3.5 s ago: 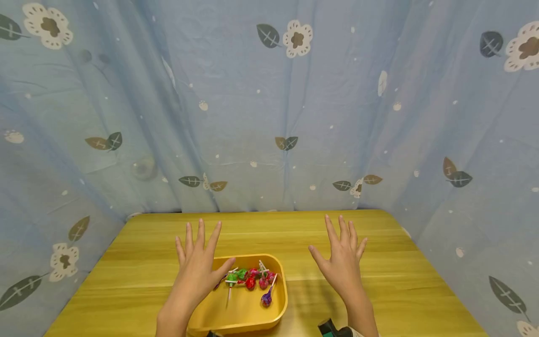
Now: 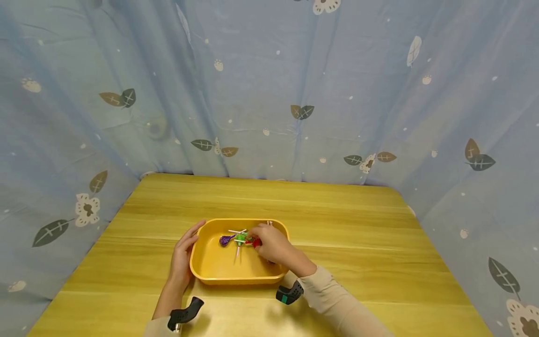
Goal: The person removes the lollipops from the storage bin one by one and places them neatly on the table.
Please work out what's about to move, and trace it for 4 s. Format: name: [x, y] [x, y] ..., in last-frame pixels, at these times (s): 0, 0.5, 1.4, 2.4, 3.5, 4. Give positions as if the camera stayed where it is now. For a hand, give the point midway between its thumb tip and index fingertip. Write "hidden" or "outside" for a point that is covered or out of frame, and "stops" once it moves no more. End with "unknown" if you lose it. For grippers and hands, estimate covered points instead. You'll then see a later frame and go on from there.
red lollipop: [257, 243] [256, 244] [258, 237] [294, 220] [296, 224] [297, 225]
right hand: [249, 244] [249, 245] [251, 237] [292, 216] [293, 220] [295, 219]

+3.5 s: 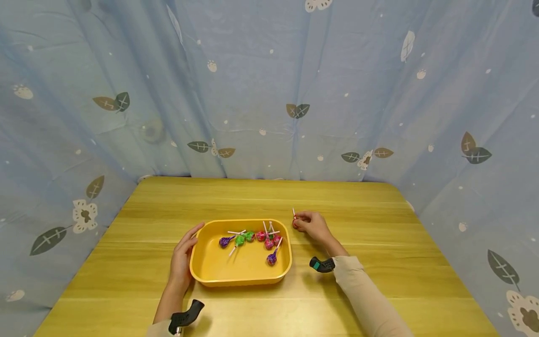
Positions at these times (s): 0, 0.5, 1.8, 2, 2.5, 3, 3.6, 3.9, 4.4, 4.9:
right hand: [292, 219] [294, 218] [267, 215] [256, 218] [241, 223] [236, 232] [235, 242] [234, 245] [232, 248] [240, 238]

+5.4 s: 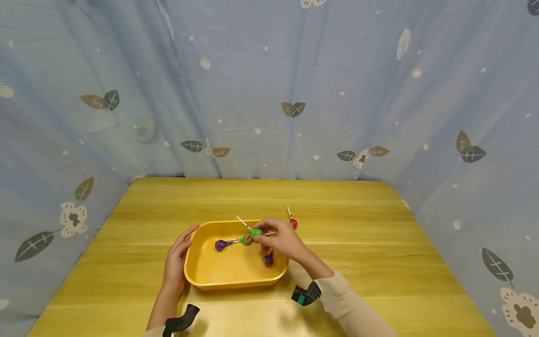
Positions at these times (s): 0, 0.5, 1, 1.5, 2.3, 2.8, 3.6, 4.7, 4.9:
green lollipop: [255, 232] [284, 219] [301, 216] [304, 217] [301, 221] stops
right hand: [251, 234] [280, 221] [298, 216] [301, 218] [299, 221] [298, 221] [307, 220] [257, 222] [249, 226]

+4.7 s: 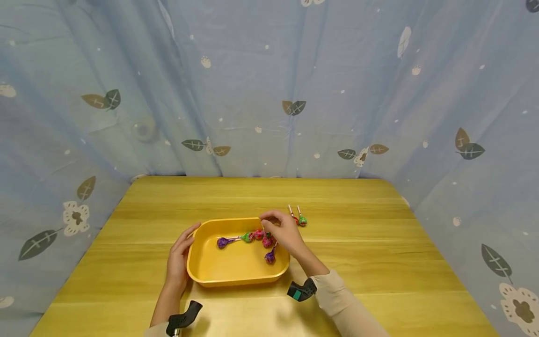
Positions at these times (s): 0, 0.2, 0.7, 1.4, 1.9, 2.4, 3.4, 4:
green lollipop: [247, 238] [247, 238] [247, 238] [243, 239] [243, 238] [249, 231] [292, 211] [309, 213]
right hand: [259, 220] [251, 224] [245, 233] [240, 240] [240, 239] [245, 233] [290, 212] [307, 213]

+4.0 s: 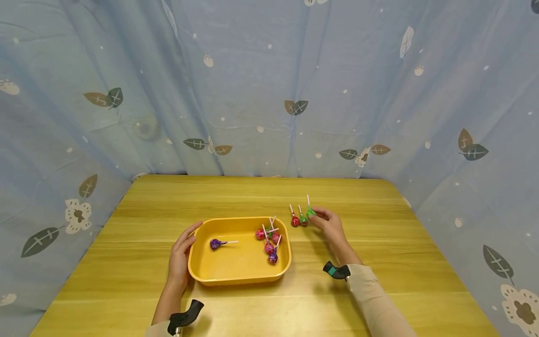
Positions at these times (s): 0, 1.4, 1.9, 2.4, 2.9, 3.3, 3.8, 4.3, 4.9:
right hand: [309, 213] [308, 219] [310, 219] [311, 216] [296, 211] [268, 215] [235, 227] [221, 236] [214, 239]

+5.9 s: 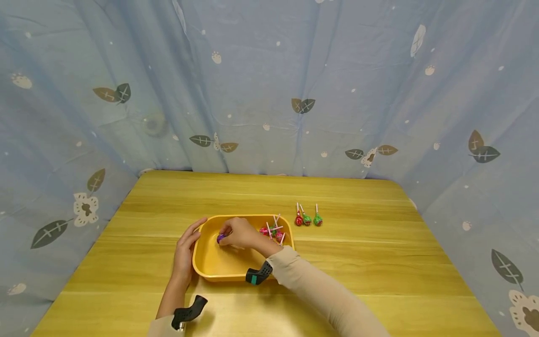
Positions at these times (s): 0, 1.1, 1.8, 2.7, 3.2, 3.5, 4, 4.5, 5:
purple lollipop: [221, 238] [264, 224] [303, 212] [334, 216] [331, 219] stops
right hand: [217, 240] [260, 224] [301, 211] [333, 216] [330, 218] [329, 218] [334, 217] [313, 219] [277, 228]

